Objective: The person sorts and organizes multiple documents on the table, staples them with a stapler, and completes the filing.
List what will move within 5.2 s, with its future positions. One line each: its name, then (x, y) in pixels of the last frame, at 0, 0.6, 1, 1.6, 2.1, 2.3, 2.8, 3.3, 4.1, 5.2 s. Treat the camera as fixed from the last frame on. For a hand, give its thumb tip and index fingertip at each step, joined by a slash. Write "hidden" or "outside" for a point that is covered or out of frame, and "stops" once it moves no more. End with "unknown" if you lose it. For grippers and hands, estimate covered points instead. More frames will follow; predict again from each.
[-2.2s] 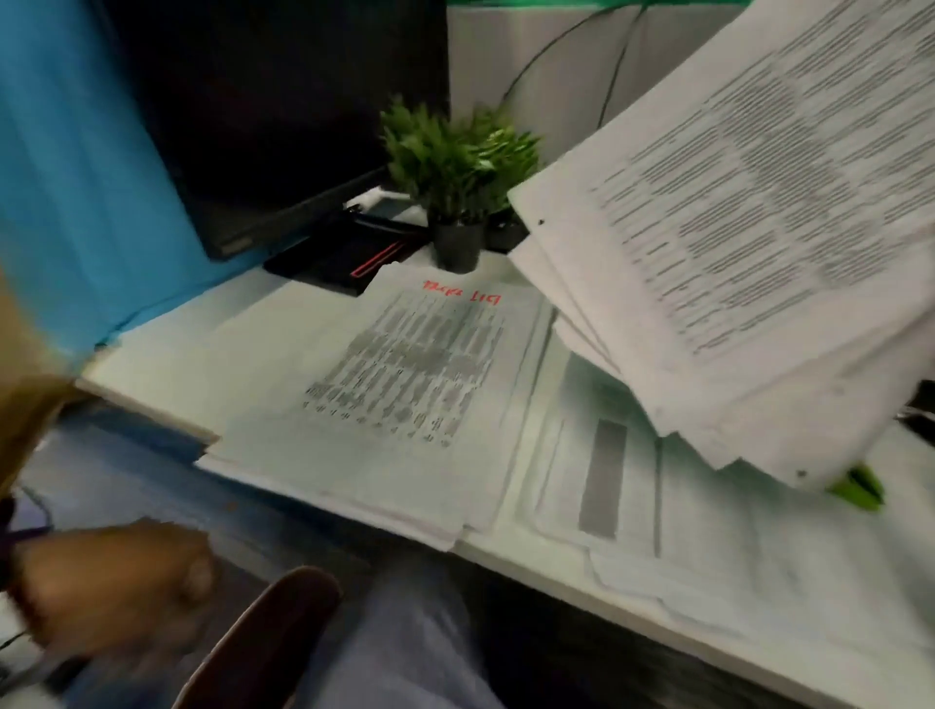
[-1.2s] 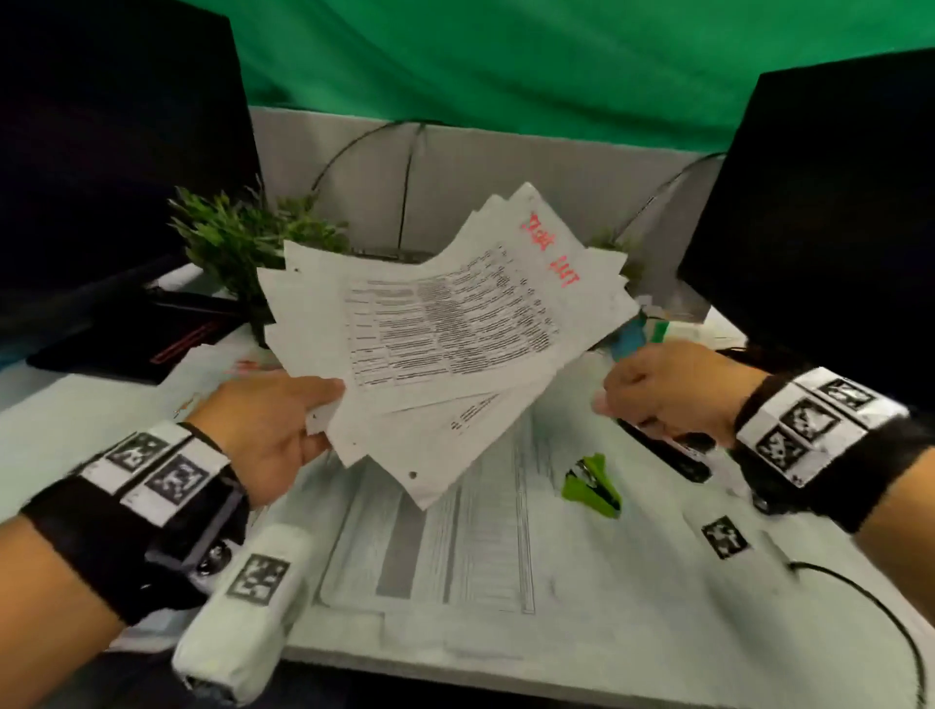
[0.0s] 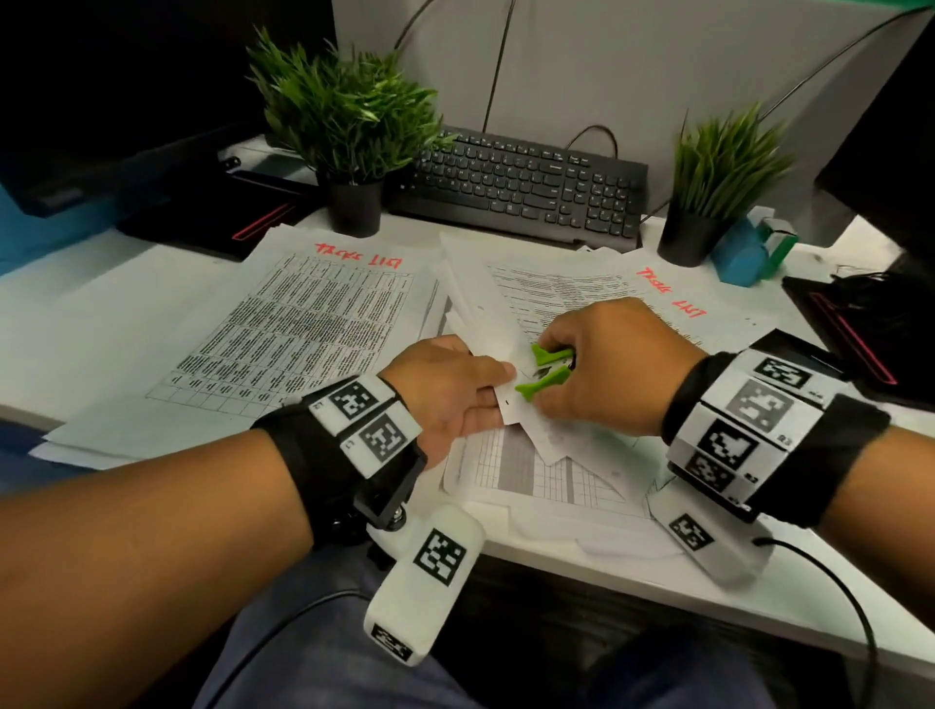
task list packet with dense text table: (562, 314) (559, 314) (578, 338) (558, 336) (555, 332) (550, 333) (572, 330) stops
green staple remover: (546, 371) (538, 373) (629, 371) hidden hidden hidden hidden hidden hidden (646, 355)
left hand: (513, 374)/(512, 364) (514, 374)/(511, 365) (511, 363)/(505, 351) (493, 364)/(500, 353) (487, 376)/(486, 366) (489, 375)/(499, 371) (563, 392)/(574, 402) (588, 402)/(605, 400) unknown
right hand: (530, 391)/(535, 360) (522, 383)/(522, 361) (618, 391)/(628, 347) (612, 384)/(578, 376) (581, 400)/(577, 398) (585, 400)/(581, 403) (640, 396)/(605, 401) (637, 408)/(602, 411) unknown

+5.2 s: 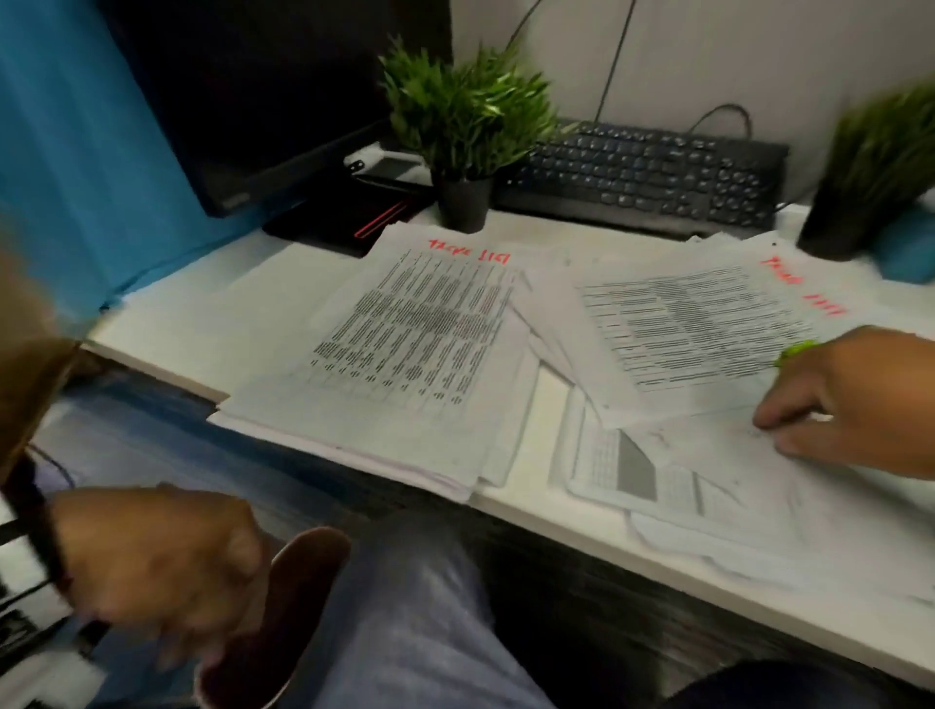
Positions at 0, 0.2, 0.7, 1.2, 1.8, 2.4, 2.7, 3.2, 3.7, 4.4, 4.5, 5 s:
task list packet with dense text table: (694, 336) (694, 336) (669, 335) (654, 248) (676, 166) (768, 247) (754, 241) outside (746, 146) (755, 160) (762, 150) (802, 23)

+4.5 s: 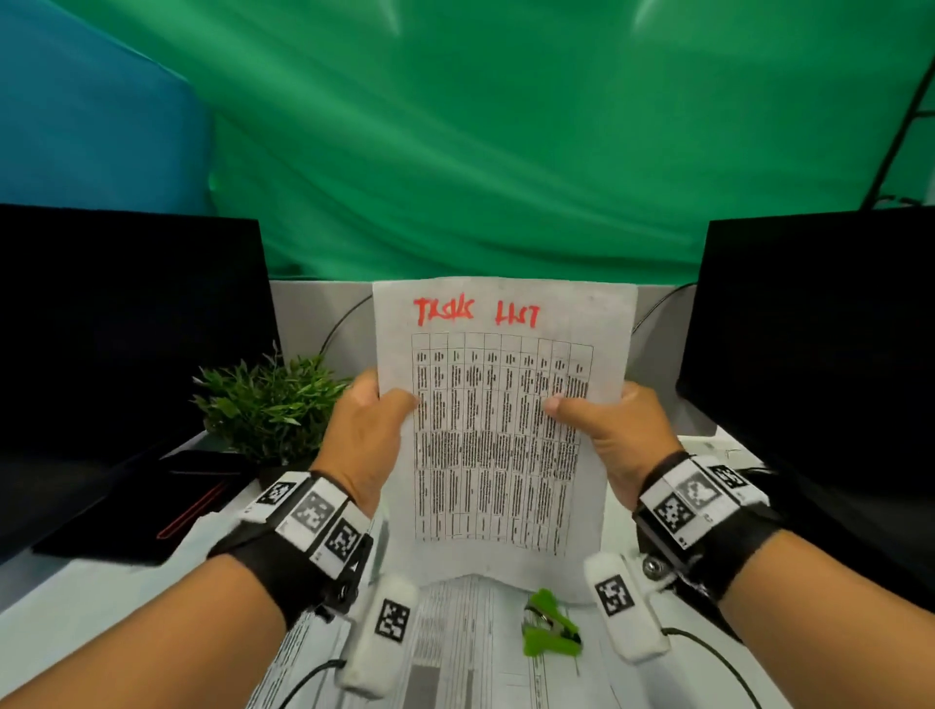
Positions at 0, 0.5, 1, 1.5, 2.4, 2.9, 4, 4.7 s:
task list packet with dense text table: (497, 436) (500, 394) (460, 436) (489, 471) (490, 503) (194, 569) (188, 695) (188, 695)
task list packet with gray-bar form: (475, 651) (475, 651) (475, 651) (475, 651) (475, 651) (475, 651) (485, 672) (525, 707)
green staple remover: (549, 626) (549, 626) (549, 626) (549, 626) (549, 626) (549, 626) (574, 661) (602, 653)
black stapler: (709, 603) (709, 603) (668, 583) (783, 224) (704, 304) (691, 599) (665, 612) (665, 612)
left hand: (408, 397)/(423, 375) (406, 364)/(419, 341) (368, 365)/(371, 366) (405, 382)/(393, 404) (407, 392)/(397, 406) (134, 508)/(151, 510) (429, 596)/(406, 606) (414, 594)/(412, 590)
right hand: (542, 408)/(552, 382) (582, 397)/(581, 373) (653, 584)/(667, 557) (806, 119)/(775, 160) (735, 224)/(697, 265) (669, 579)/(681, 568) (564, 702)/(550, 654) outside/(577, 638)

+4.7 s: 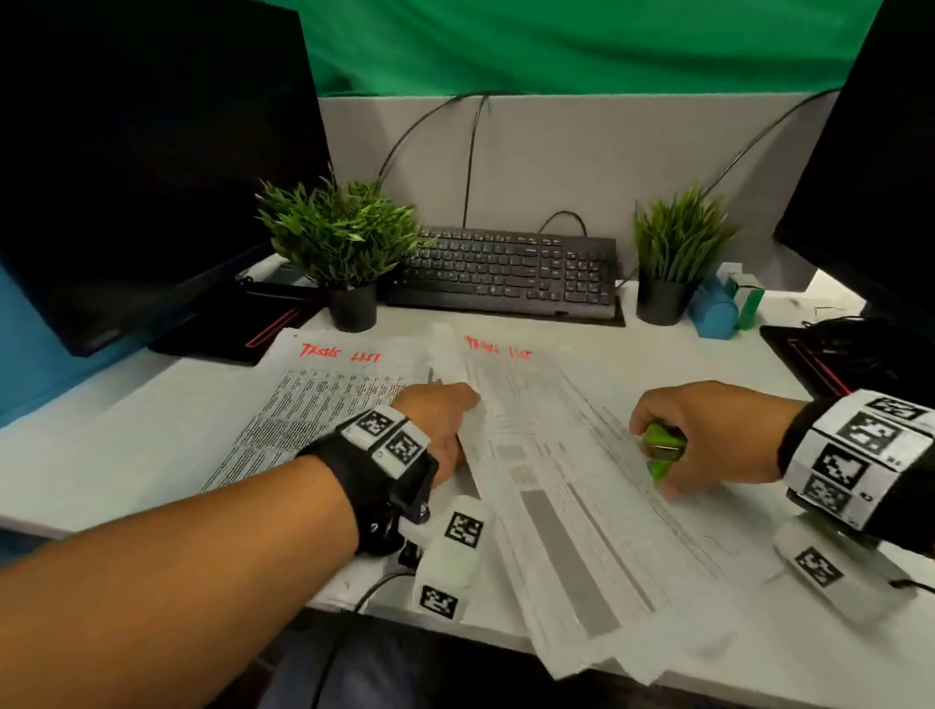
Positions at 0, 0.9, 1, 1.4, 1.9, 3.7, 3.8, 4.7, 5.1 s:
task list packet with gray-bar form: (577, 490) (591, 493) (593, 492) (592, 490) (597, 482) (583, 493) stops
green staple remover: (662, 447) (519, 396) (517, 396) (512, 402) (627, 437) hidden hidden hidden (623, 448)
left hand: (479, 397)/(475, 396) (507, 400)/(504, 404) (503, 400)/(506, 403) (500, 403)/(505, 404) (495, 390)/(501, 391) unknown
right hand: (656, 495)/(633, 442) (505, 412)/(514, 385) (503, 414)/(516, 391) (504, 413)/(520, 402) (600, 433)/(606, 376) unknown

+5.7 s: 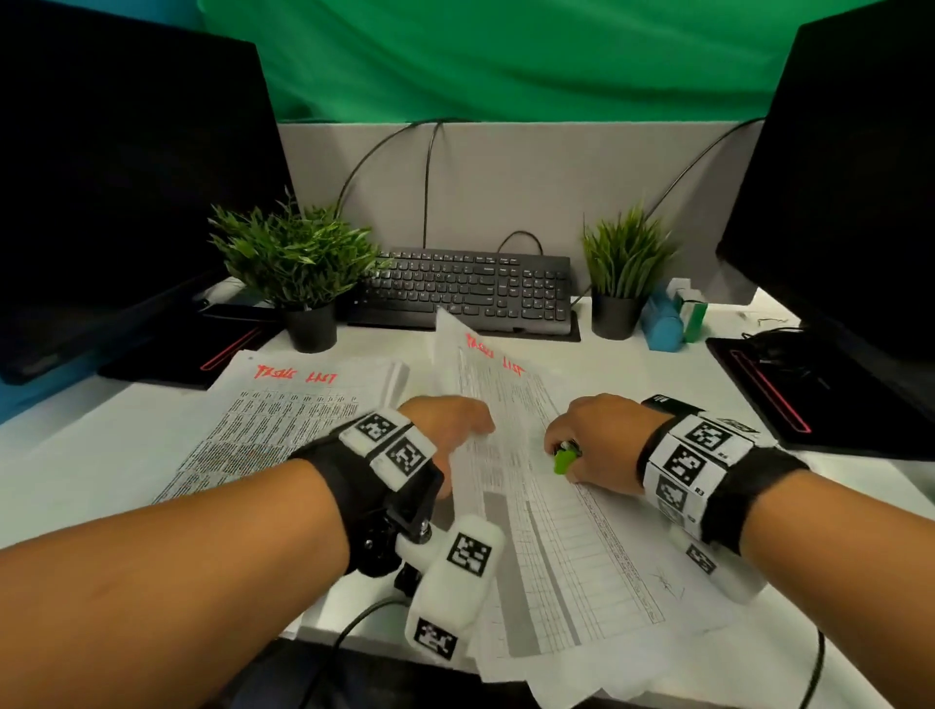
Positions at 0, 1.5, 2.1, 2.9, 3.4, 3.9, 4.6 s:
task list packet with gray-bar form: (548, 504) (424, 277) (501, 228) (506, 377) (508, 434) (495, 450) (504, 444)
green staple remover: (565, 456) (613, 442) (613, 442) (613, 442) (655, 306) (437, 465) (417, 475)
left hand: (492, 414)/(477, 402) (319, 314)/(326, 285) (419, 183)/(380, 37) unknown
right hand: (560, 467)/(548, 451) (598, 268)/(589, 252) (593, 148)/(595, 196) (598, 447)/(598, 390) (636, 362)/(641, 323) (432, 492)/(430, 447) (407, 494)/(417, 451)

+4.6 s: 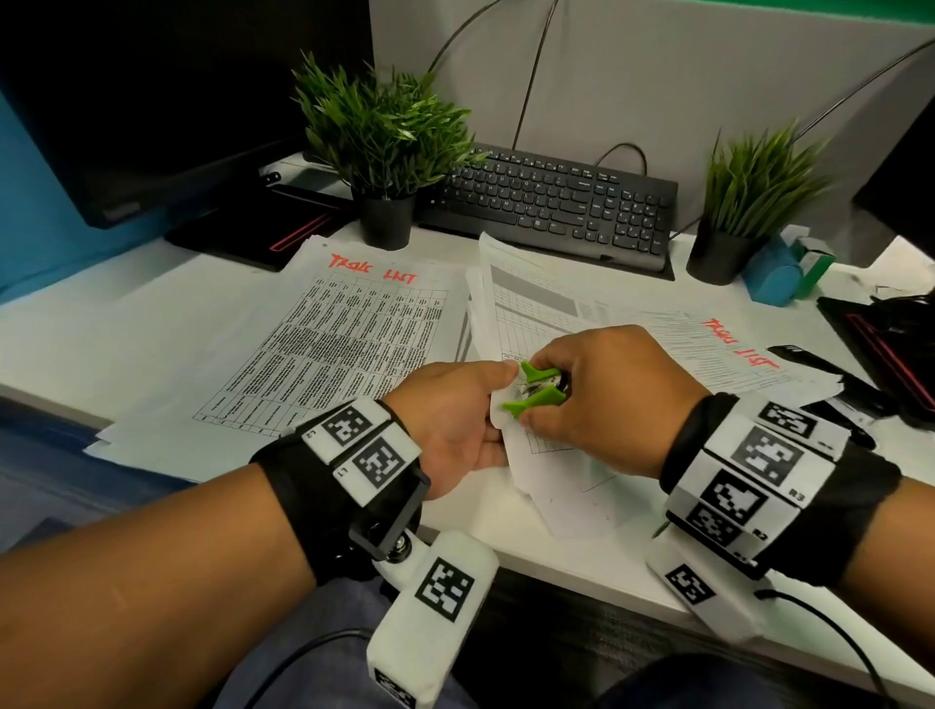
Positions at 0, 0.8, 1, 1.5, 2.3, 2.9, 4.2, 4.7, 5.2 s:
task list packet with gray-bar form: (614, 373) (606, 369) (597, 373) (609, 339) (600, 346) (575, 285) hidden hidden hidden
green staple remover: (535, 389) (548, 377) (649, 357) (691, 394) (691, 394) (691, 394) hidden hidden hidden
left hand: (515, 368)/(538, 386) (506, 369)/(531, 382) (503, 339)/(525, 341) (557, 274)/(577, 267) (592, 269)/(592, 269) (526, 204)/(527, 216) unknown
right hand: (514, 408)/(520, 366) (523, 401)/(528, 363) (620, 377)/(615, 336) (576, 256)/(593, 265) (590, 271)/(590, 286) (709, 405)/(682, 373) unknown

